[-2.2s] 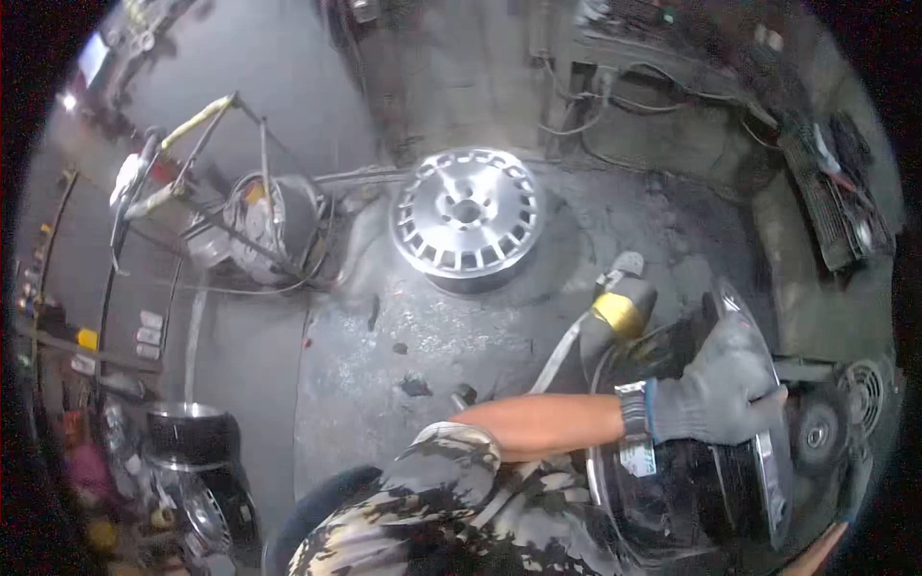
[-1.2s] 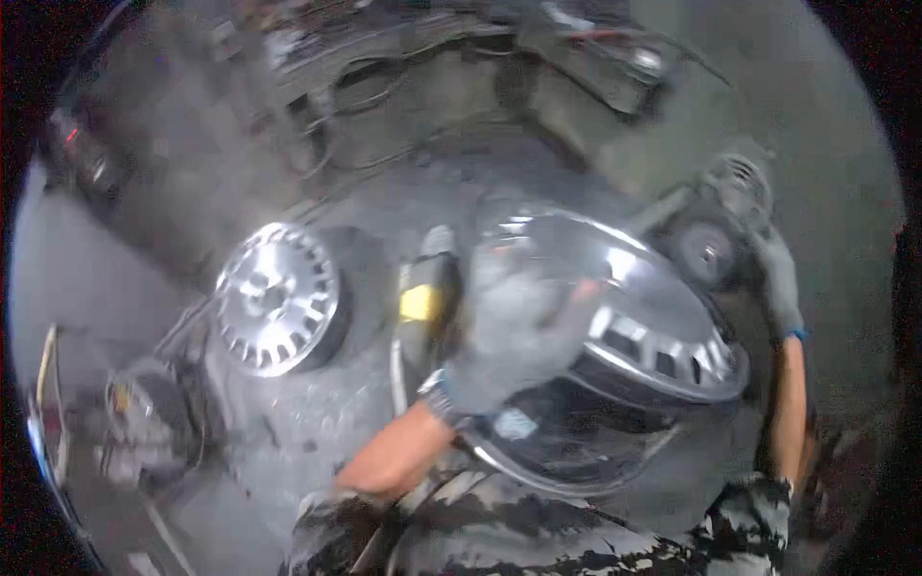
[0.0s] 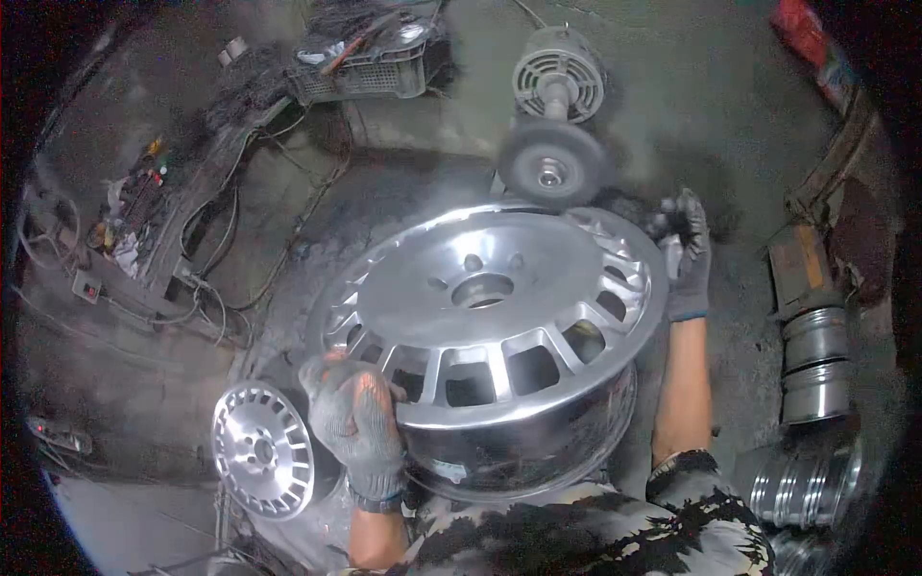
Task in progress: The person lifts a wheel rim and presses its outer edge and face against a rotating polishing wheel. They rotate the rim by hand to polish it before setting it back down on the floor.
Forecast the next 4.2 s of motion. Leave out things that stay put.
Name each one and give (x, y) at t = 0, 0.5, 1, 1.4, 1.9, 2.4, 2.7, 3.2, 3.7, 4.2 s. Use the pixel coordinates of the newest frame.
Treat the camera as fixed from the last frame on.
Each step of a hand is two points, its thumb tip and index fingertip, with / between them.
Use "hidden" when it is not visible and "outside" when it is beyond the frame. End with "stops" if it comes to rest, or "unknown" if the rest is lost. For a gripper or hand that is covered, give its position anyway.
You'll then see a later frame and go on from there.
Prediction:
silver alloy wheel rim: (493, 324) (492, 315) (491, 317) (480, 311) (474, 323) (487, 322) (463, 322) (464, 324) (478, 327) (477, 319)
left hand: (374, 376)/(385, 381) (376, 397)/(396, 395) (350, 387)/(371, 385) (353, 382)/(374, 385) (354, 389)/(373, 385) (297, 367)/(328, 350) (283, 323)/(309, 325) (291, 328)/(309, 324) (287, 300)/(317, 279) (283, 302)/(315, 278)
right hand: (696, 208)/(681, 194) (664, 211)/(650, 202) (663, 214)/(650, 206) (645, 200)/(632, 193) (636, 198)/(625, 192) (629, 193)/(618, 187) (625, 192)/(614, 186) (619, 188)/(609, 182) (680, 233)/(667, 223) (659, 207)/(659, 195)

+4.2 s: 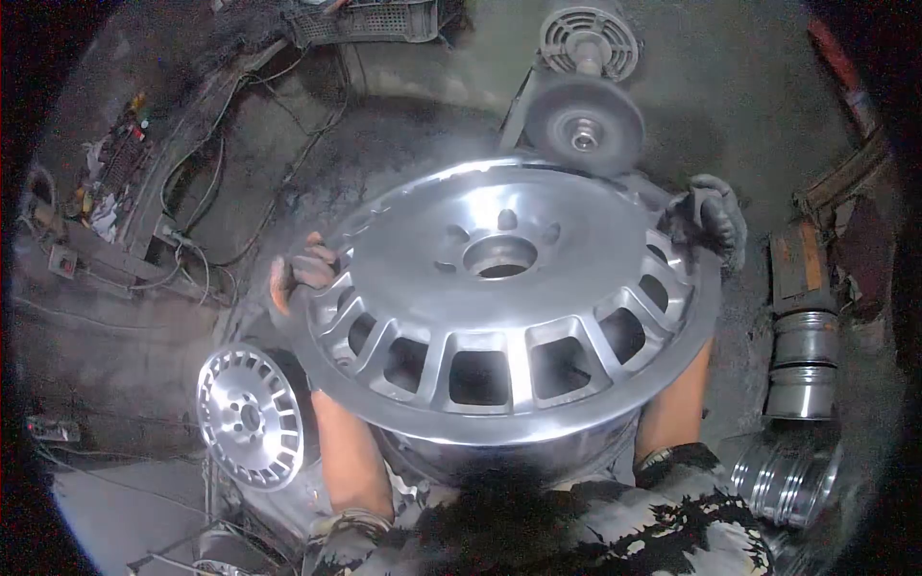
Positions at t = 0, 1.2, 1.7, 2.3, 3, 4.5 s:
silver alloy wheel rim: (504, 294) (526, 305) (532, 298) (512, 298) (508, 321) (531, 333)
left hand: (272, 265)/(310, 236) (288, 265)/(324, 232) (299, 265)/(309, 247) (279, 283)/(307, 260) (307, 288)/(332, 281) (372, 413)/(385, 374)
right hand: (703, 194)/(700, 181) (743, 234)/(728, 214) (748, 237)/(731, 218) (711, 203)/(697, 187) (746, 277)/(736, 249) (767, 302)/(757, 265)

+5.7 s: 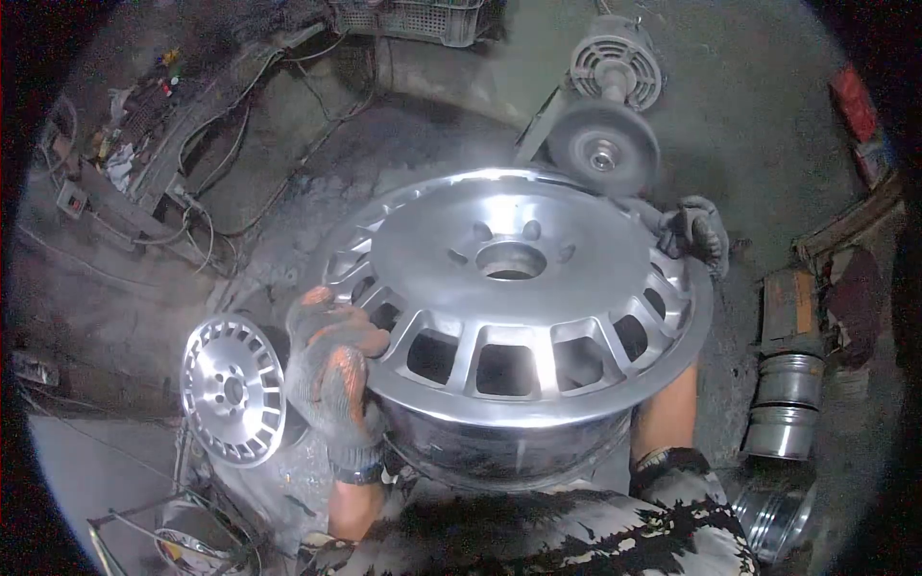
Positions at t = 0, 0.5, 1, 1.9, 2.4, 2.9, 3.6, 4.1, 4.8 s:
silver alloy wheel rim: (511, 300) (514, 313) (506, 290) (531, 296) (512, 278) (510, 282) (501, 281) (508, 288) (517, 288)
left hand: (371, 355)/(377, 335) (306, 293)/(339, 295) (310, 285)/(304, 254) (292, 276)/(313, 273) (304, 293)/(326, 267) (304, 289)/(331, 273) (311, 296)/(341, 284) (337, 302)/(351, 292) (307, 272)/(326, 248)
right hand: (703, 222)/(681, 205) (732, 283)/(726, 263) (714, 244)/(707, 228) (745, 288)/(729, 264) (714, 235)/(700, 221) (714, 229)/(699, 217) (707, 229)/(703, 213) (703, 210)/(694, 194) (729, 255)/(717, 240)

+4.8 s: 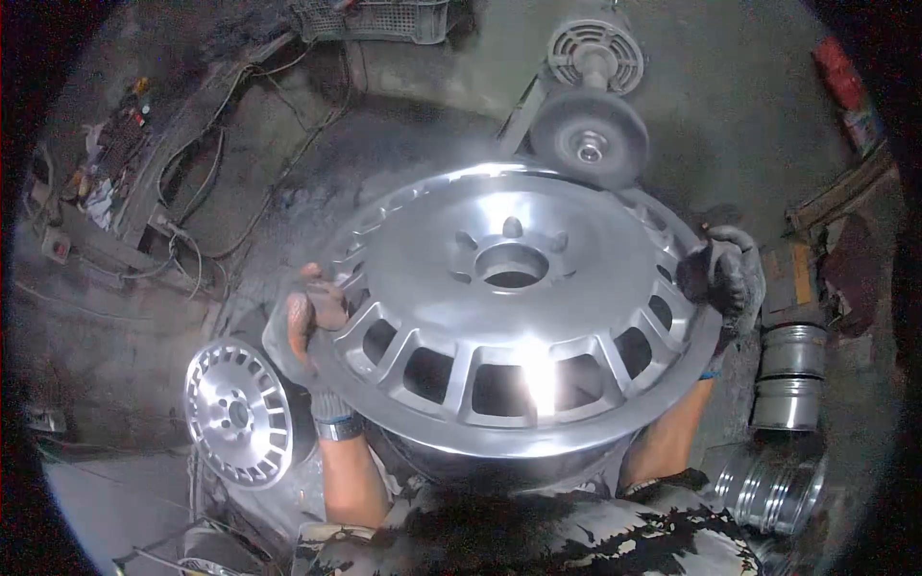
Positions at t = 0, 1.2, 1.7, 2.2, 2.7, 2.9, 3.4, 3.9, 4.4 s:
silver alloy wheel rim: (513, 302) (523, 297) (496, 298) (499, 299) (510, 304) (503, 305) (491, 295) (519, 295) (509, 297)
left hand: (295, 302)/(312, 274) (334, 296)/(347, 296) (294, 306)/(329, 310) (300, 318)/(297, 280) (297, 269)/(315, 244) (290, 280)/(306, 256) (291, 283)/(313, 283) (303, 276)/(320, 249) (292, 279)/(321, 277)
right hand: (729, 248)/(715, 231) (736, 246)/(716, 229) (714, 223)/(700, 206) (694, 202)/(668, 188) (735, 240)/(710, 230) (730, 233)/(706, 224) (701, 207)/(687, 189) (730, 233)/(706, 220) (726, 229)/(706, 209)

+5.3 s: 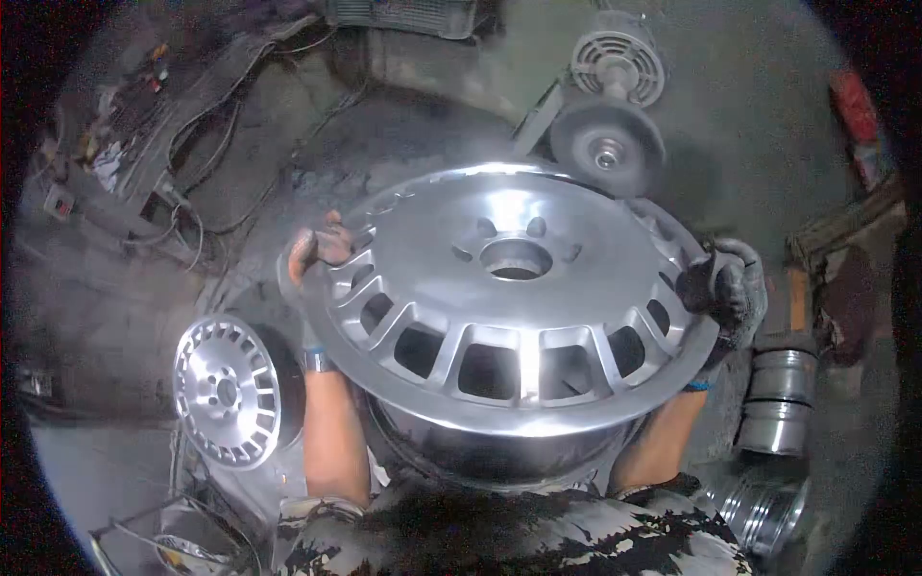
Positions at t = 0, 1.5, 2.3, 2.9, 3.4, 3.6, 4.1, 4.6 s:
silver alloy wheel rim: (513, 297) (509, 304) (509, 309) (494, 308) (530, 305) (521, 308) (507, 311) (513, 327)
left hand: (306, 236)/(329, 250) (315, 334)/(338, 321) (296, 307)/(304, 269) (279, 297)/(310, 286) (318, 307)/(312, 263) (308, 311)/(306, 271) (304, 320)/(303, 281) (293, 268)/(312, 263)
right hand: (735, 263)/(719, 244) (711, 233)/(683, 226) (728, 266)/(725, 245) (718, 243)/(712, 223) (745, 288)/(732, 264) (739, 274)/(727, 257) (710, 234)/(681, 226) (750, 284)/(728, 271)

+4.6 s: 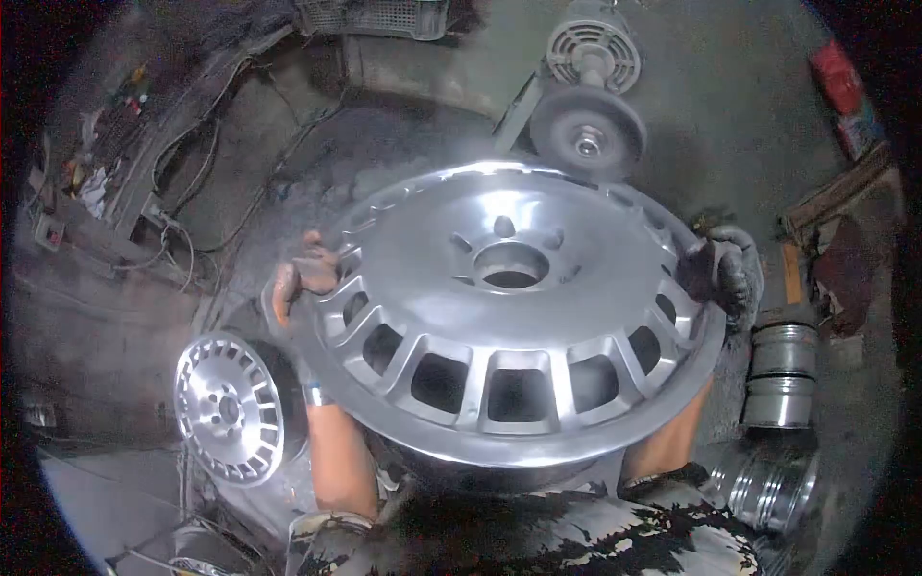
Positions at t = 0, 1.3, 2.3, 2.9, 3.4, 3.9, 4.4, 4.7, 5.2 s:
silver alloy wheel rim: (510, 302) (499, 287) (487, 282) (519, 299) (499, 278) (504, 288) (513, 297) (495, 289) (488, 282)
left hand: (292, 268)/(311, 261) (293, 288)/(324, 282) (310, 313)/(336, 298) (342, 361)/(361, 333) (358, 344)/(360, 325) (371, 351)/(380, 338) (302, 326)/(340, 325) (322, 338)/(345, 324) (323, 335)/(340, 312)
right hand: (731, 245)/(709, 237) (712, 222)/(696, 210) (694, 197)/(675, 193) (739, 273)/(720, 249) (711, 220)/(694, 207) (690, 194)/(674, 183) (721, 247)/(710, 229) (701, 215)/(689, 201) (695, 208)/(687, 194)

